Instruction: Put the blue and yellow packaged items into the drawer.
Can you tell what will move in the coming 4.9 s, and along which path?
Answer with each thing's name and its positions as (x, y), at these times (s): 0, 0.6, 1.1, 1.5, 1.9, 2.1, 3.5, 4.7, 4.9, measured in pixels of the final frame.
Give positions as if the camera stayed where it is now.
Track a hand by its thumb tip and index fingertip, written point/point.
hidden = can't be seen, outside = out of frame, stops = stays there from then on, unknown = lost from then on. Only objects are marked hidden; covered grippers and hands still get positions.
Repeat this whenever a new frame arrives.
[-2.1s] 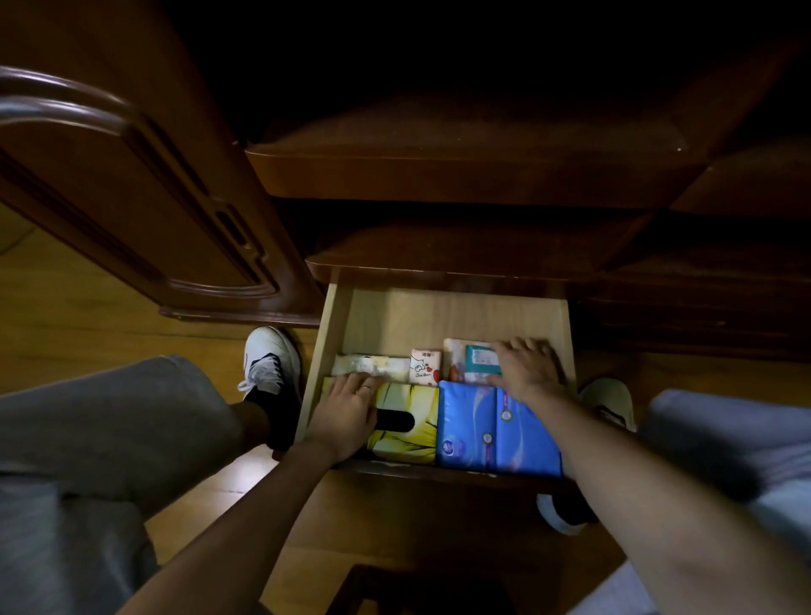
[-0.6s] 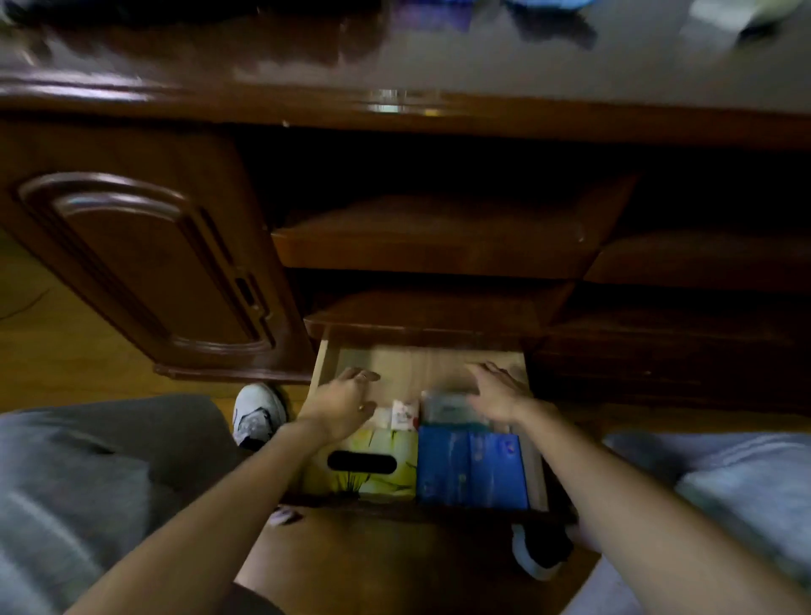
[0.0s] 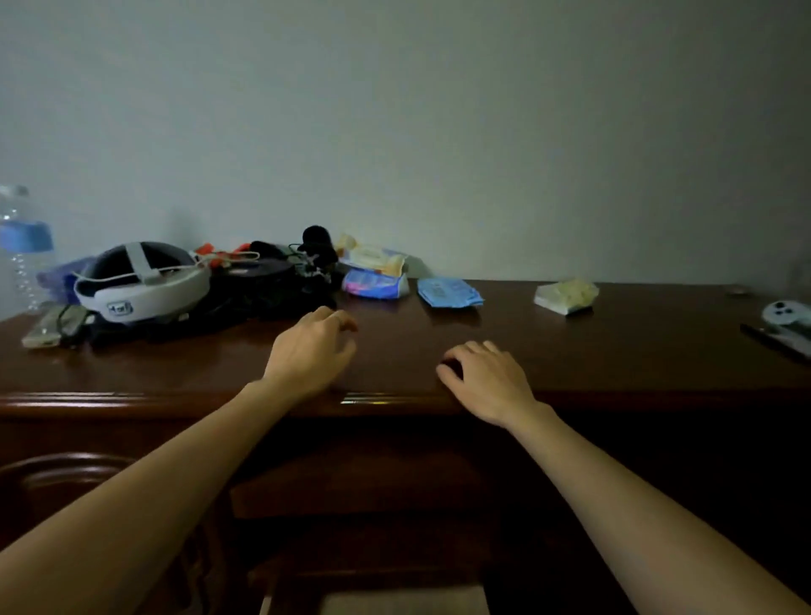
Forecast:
blue soft tissue pack: (375, 284) (372, 286) (379, 306) (366, 362) (309, 574) outside outside outside outside
pale yellow soft tissue pack: (566, 297) (572, 291) (547, 306) (496, 362) (380, 500) (325, 589) outside outside outside
left hand: (353, 339)/(355, 325) (399, 295)/(389, 286) (404, 309)/(395, 306) (393, 383)/(381, 385) (261, 551)/(254, 546) outside/(271, 597) outside outside outside
right hand: (439, 364)/(445, 356) (527, 301)/(545, 284) (513, 321)/(521, 307) (460, 386)/(469, 383) (392, 569)/(391, 551) outside outside/(352, 603) outside outside

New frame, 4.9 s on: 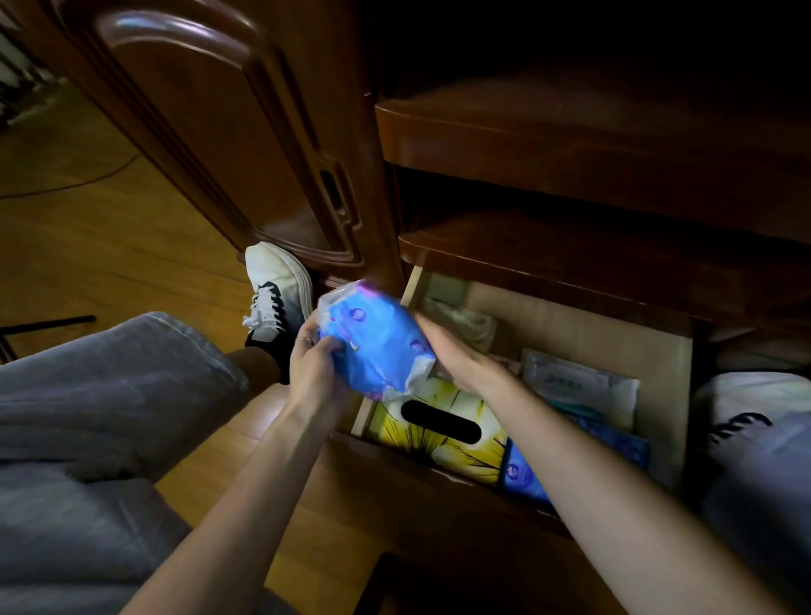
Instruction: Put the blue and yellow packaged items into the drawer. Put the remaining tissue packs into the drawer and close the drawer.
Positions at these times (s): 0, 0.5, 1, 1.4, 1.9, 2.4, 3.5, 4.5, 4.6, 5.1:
blue soft tissue pack: (374, 342) (393, 347) (411, 338) (429, 323) (454, 322) (454, 320) (460, 319) (470, 324) stops
left hand: (345, 351)/(338, 320) (364, 315)/(345, 304) (367, 309)/(372, 340) (373, 319)/(353, 315) (365, 337)/(354, 324) (431, 338)/(454, 305) (441, 316)/(451, 291) unknown
right hand: (400, 311)/(382, 318) (400, 344)/(399, 328) (430, 329)/(430, 330) (454, 327)/(457, 316) (477, 321)/(501, 315) (450, 352)/(463, 294) (492, 309)/(484, 292) unknown

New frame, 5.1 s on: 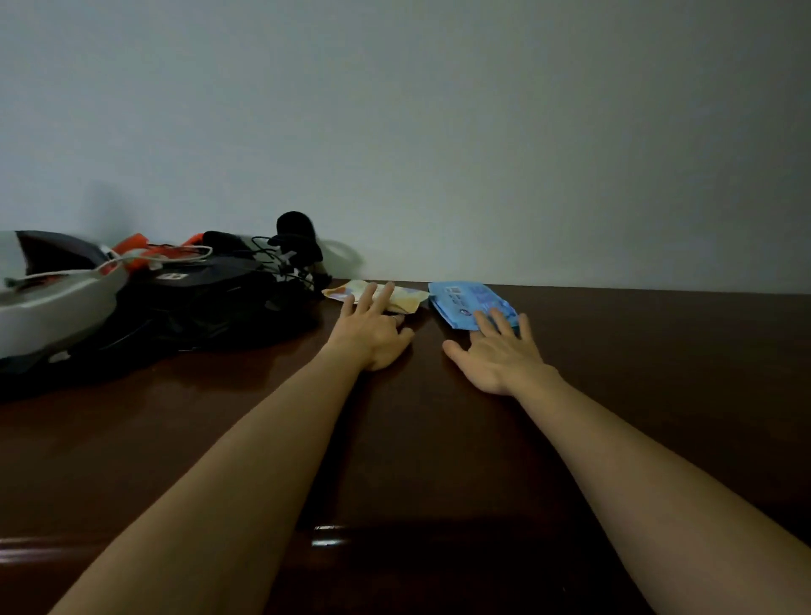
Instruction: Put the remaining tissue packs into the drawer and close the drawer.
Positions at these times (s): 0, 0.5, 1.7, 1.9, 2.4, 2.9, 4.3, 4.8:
yellow and lavender wipes pack: (378, 297) (389, 343) outside outside outside outside outside outside
light blue flat wipes pack: (471, 304) (484, 328) outside outside outside outside outside outside
left hand: (409, 329)/(402, 317) (402, 388)/(391, 369) outside outside outside outside outside outside
right hand: (444, 341)/(469, 328) (458, 375)/(472, 370) outside outside outside outside outside outside

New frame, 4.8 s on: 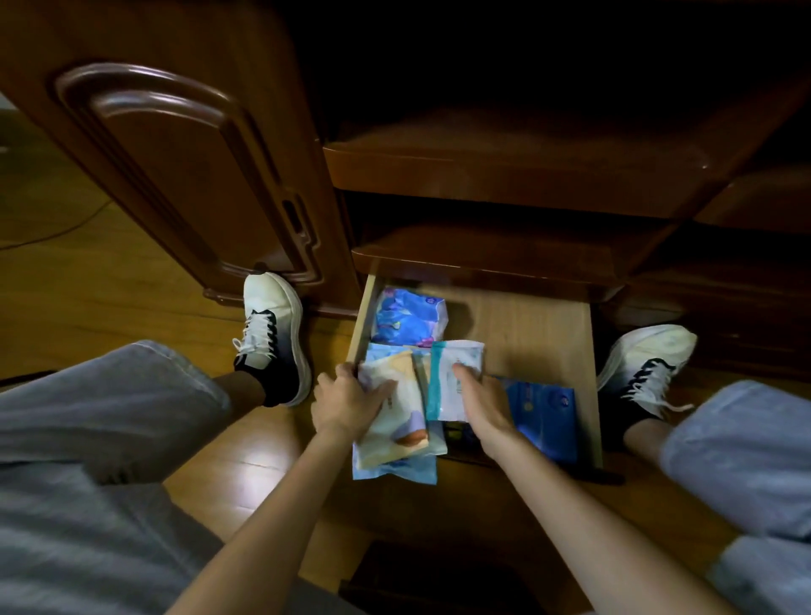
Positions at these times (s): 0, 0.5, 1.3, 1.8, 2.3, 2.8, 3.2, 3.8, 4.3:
yellow and lavender wipes pack: (392, 408) (398, 435) (406, 315) (391, 323) (490, 340) (478, 330) (514, 409) (517, 425) (513, 369)
light blue flat wipes pack: (395, 464) (398, 466) (396, 272) (386, 287) (504, 313) (519, 374) (513, 438) (515, 455) (514, 387)
white and teal wipes pack: (451, 380) (409, 385) (400, 356) (403, 376) (537, 356) (532, 350) (514, 370) (517, 376) (518, 327)
left hand: (394, 381)/(353, 371) (377, 375)/(359, 379) (414, 354)/(377, 314) (409, 346)/(403, 331) (423, 335)/(417, 332) (431, 347)/(429, 343) (482, 314)/(467, 316) (469, 329)/(479, 341) (522, 339)/(509, 346)
right hand: (454, 366)/(451, 385) (410, 380)/(427, 371) (408, 371)/(437, 327) (405, 377)/(418, 352) (532, 358)/(526, 318) (528, 349)/(520, 331) (518, 372)/(508, 369) (513, 368)/(504, 363) (535, 328)/(543, 317)

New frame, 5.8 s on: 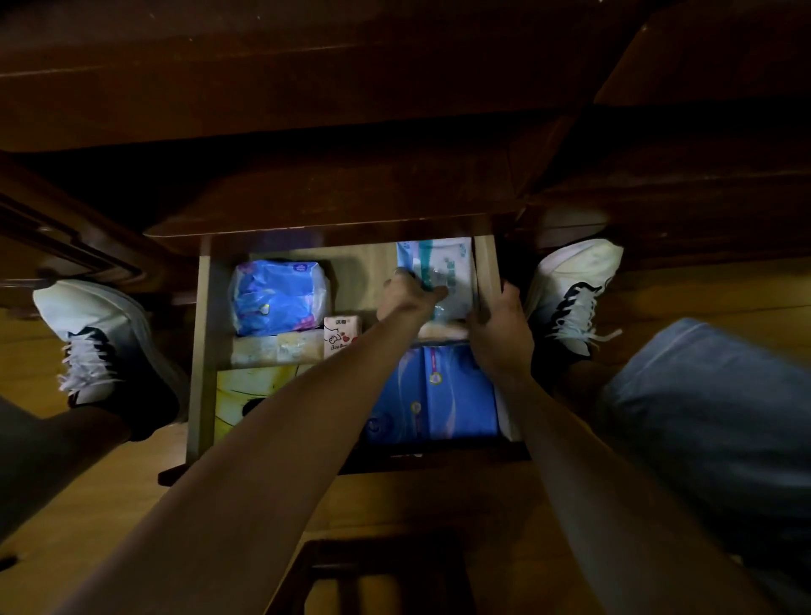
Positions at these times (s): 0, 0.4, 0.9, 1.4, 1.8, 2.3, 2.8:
yellow and lavender wipes pack: (440, 330) (439, 332) (443, 248) (440, 248) (439, 263) stops
light blue flat wipes pack: (405, 257) (405, 255) (406, 257) (405, 255) (408, 282) stops
white and teal wipes pack: (444, 276) (448, 280) (449, 294) stops
left hand: (445, 288)/(421, 282) (443, 274)/(429, 281) (440, 289)/(426, 291) (448, 286)/(421, 271) (410, 307)/(393, 285) (205, 421)/(197, 435) (206, 451)/(206, 454)
right hand: (469, 305)/(495, 284) (467, 308)/(496, 286) (469, 309)/(496, 289) (466, 310)/(492, 290) (447, 339)/(486, 285) (493, 394)/(519, 400) (495, 427)/(505, 441)

